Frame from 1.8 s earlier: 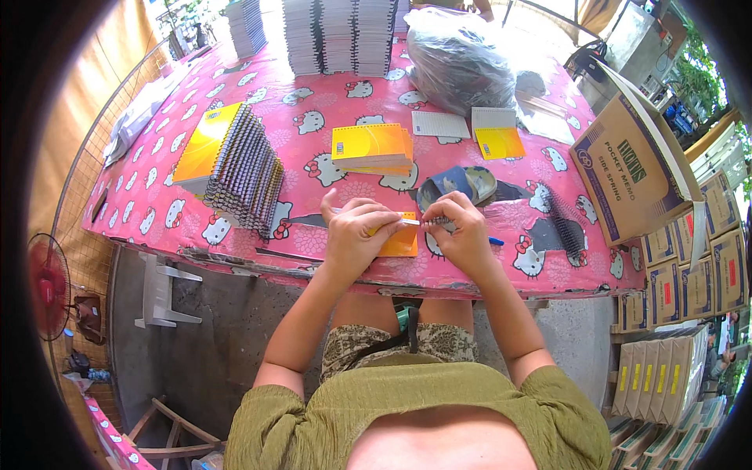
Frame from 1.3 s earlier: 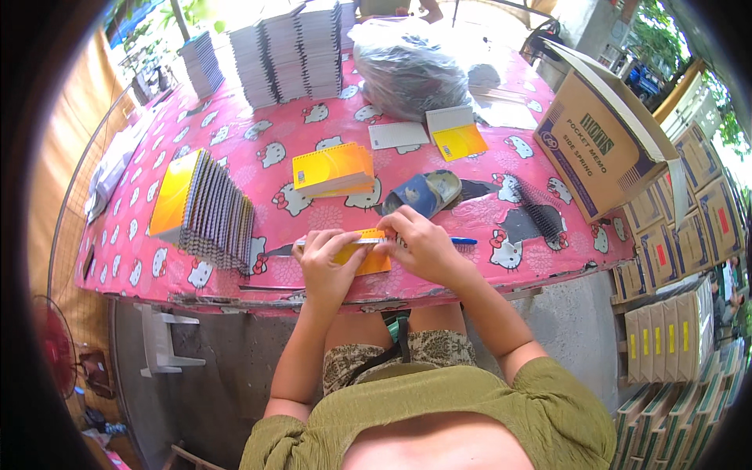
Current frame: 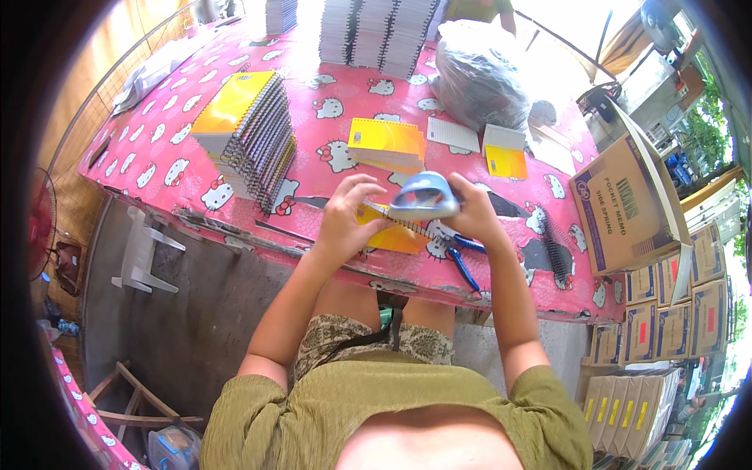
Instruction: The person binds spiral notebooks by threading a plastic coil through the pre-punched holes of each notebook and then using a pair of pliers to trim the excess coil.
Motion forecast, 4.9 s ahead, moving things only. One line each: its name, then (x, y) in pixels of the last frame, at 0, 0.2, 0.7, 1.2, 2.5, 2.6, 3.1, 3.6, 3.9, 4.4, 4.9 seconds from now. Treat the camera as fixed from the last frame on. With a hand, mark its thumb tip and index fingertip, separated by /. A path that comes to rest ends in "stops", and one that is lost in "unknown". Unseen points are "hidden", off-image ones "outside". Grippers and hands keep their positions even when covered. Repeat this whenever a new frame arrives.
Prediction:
yellow pocket notebook: (385, 222) (388, 224) (393, 217) (382, 217) (386, 211) (339, 130) (230, 98) stops
yellow pocket notebook: (392, 239) (392, 239) (392, 239) (392, 239) (392, 239) (392, 239) (392, 239) (392, 239) (383, 227) (390, 216) (389, 220)
blue slide sandal: (424, 197) (424, 189) (459, 187) stops
blue-handled pliers: (462, 255) (462, 255) (462, 255) (460, 255) (424, 260) (467, 244) stops
black spiral coil: (421, 229) (404, 218) (398, 204) (404, 224) (396, 205) (328, 105) (210, 94) stops
black spiral coil: hidden hidden hidden hidden hidden hidden hidden (548, 224) (475, 235) (451, 224) (445, 227)
left hand: (389, 220)/(381, 187) (366, 211)/(361, 188) (365, 211)/(361, 191) (385, 247)/(392, 238) (386, 209)/(367, 213) (293, 127)/(275, 158) (193, 103)/(187, 113) (379, 170)/(377, 153) (395, 213)/(388, 205) (403, 220)/(401, 209) (407, 223)/(401, 215)
right hand: (448, 205)/(450, 190) (429, 203)/(433, 185) (477, 207)/(484, 186) (457, 270)/(468, 249) (442, 264)/(433, 253) (458, 256)/(464, 239) (537, 224)/(556, 219) (546, 222)/(551, 219) (477, 233)/(478, 225) (438, 230)/(440, 216) (434, 227)/(436, 219)

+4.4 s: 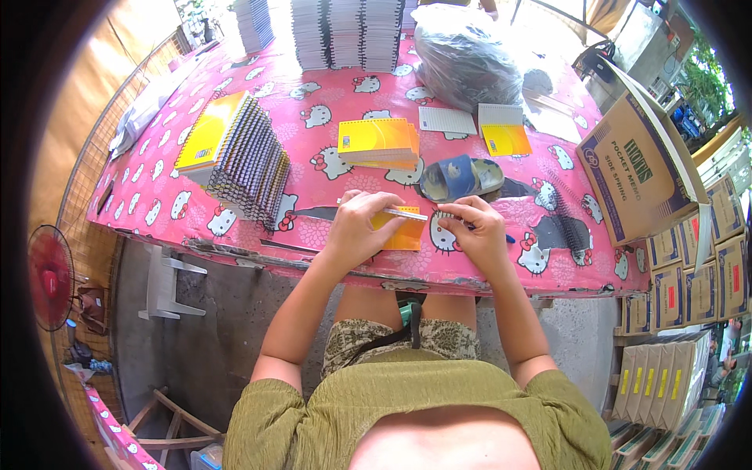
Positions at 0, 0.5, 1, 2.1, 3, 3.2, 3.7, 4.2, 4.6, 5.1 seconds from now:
yellow pocket notebook: (388, 216) (388, 220) (386, 219) (386, 216) (394, 217) (377, 185) (384, 214) (370, 209) (252, 120) (209, 128)
blue-handled pliers: (506, 239) (506, 239) (506, 239) (506, 239) (506, 239) (467, 239) (416, 256) (459, 238) (471, 237) (484, 236)
black spiral coil: (454, 215) (447, 218) (433, 221) (427, 220) (400, 209) (396, 186) (402, 212) (382, 202) (222, 122) (225, 131)
left hand: (402, 218)/(399, 207) (407, 220)/(400, 213) (406, 224)/(398, 212) (401, 220)/(389, 188) (368, 208)/(363, 193) (383, 214)/(376, 208) (394, 236)/(388, 229) (373, 222)/(367, 215) (167, 201)/(156, 180) (154, 163)/(166, 155)
right hand: (441, 223)/(441, 208) (436, 220)/(436, 211) (427, 223)/(431, 213) (450, 200)/(442, 168) (481, 191)/(476, 162) (476, 243)/(484, 212) (424, 269)/(426, 240) (462, 244)/(462, 219) (280, 97)/(289, 63) (253, 97)/(267, 68)

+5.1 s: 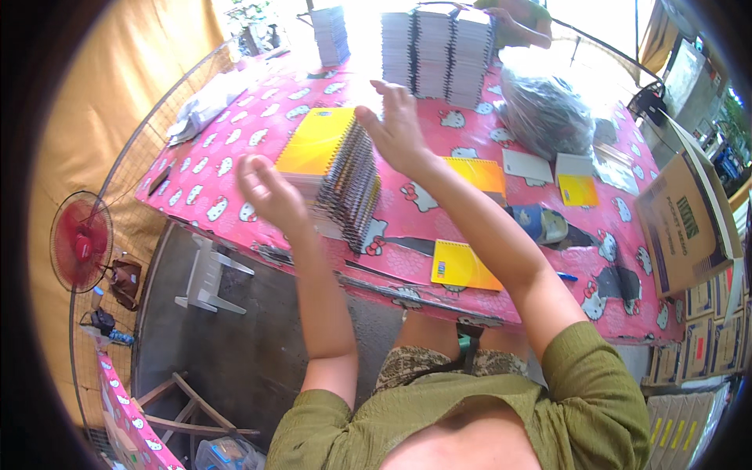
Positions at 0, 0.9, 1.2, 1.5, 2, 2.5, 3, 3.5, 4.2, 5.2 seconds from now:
yellow pocket notebook: (465, 266) (465, 266) (465, 266) (465, 266) (453, 265) (479, 274) (480, 279) (476, 277) (484, 278) (485, 265)
blue slide sandal: (536, 224) (536, 224) (536, 224) (536, 224) (536, 224) (536, 224) (536, 224) (536, 224) (575, 277) (555, 255)
black spiral coil: hidden hidden hidden (608, 249) (597, 254) (540, 284) (531, 290) (522, 291) (525, 292) (521, 279)
left hand: (246, 165)/(254, 158) outside outside (548, 309)/(554, 293) (465, 257)/(463, 237) (490, 275)/(487, 266) (492, 285)/(489, 278) (494, 290)/(492, 279) (508, 298)/(496, 282) (492, 273)/(492, 249)
right hand: (359, 117)/(373, 90) (588, 286)/(594, 282) (584, 284)/(588, 282) (605, 254)/(611, 248) (595, 256)/(595, 252) (528, 286)/(531, 273) (517, 293)/(520, 282) (513, 292)/(518, 284) (548, 274)/(548, 249) (541, 261)/(537, 240)

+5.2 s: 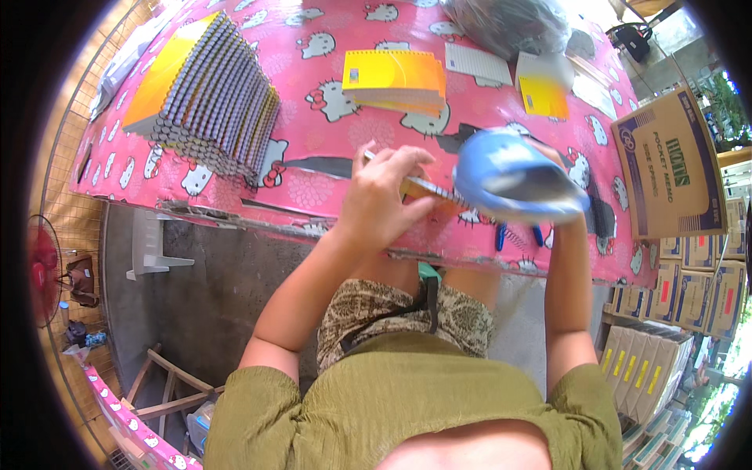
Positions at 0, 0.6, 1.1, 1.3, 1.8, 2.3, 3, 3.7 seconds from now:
yellow pocket notebook: (416, 187) (424, 181) (429, 182) (432, 182) (405, 171) (422, 176) (428, 178) (158, 26)
blue slide sandal: (517, 179) (485, 142) (504, 113) (533, 145) (542, 149) stops
blue-handled pliers: (515, 235) (515, 235) (515, 235) (515, 235) (521, 215) (467, 256) (475, 257) (546, 227)
black spiral coil: (468, 206) (452, 180) (436, 174) (438, 170) (433, 178) (439, 177) (446, 180) hidden
left hand: (428, 196)/(425, 164) (397, 167)/(385, 139) (385, 175)/(382, 150) (399, 173)/(390, 150) (411, 214)/(412, 204) (431, 201)/(409, 197) (437, 209)/(426, 196) (104, 79)/(109, 102)
right hand: (496, 181)/(491, 153) (469, 164)/(468, 136) (525, 143)/(532, 121) (550, 168)/(566, 148) (509, 226)/(522, 205) (455, 264)/(476, 230) (460, 262)/(480, 230) (530, 227)/(545, 213)

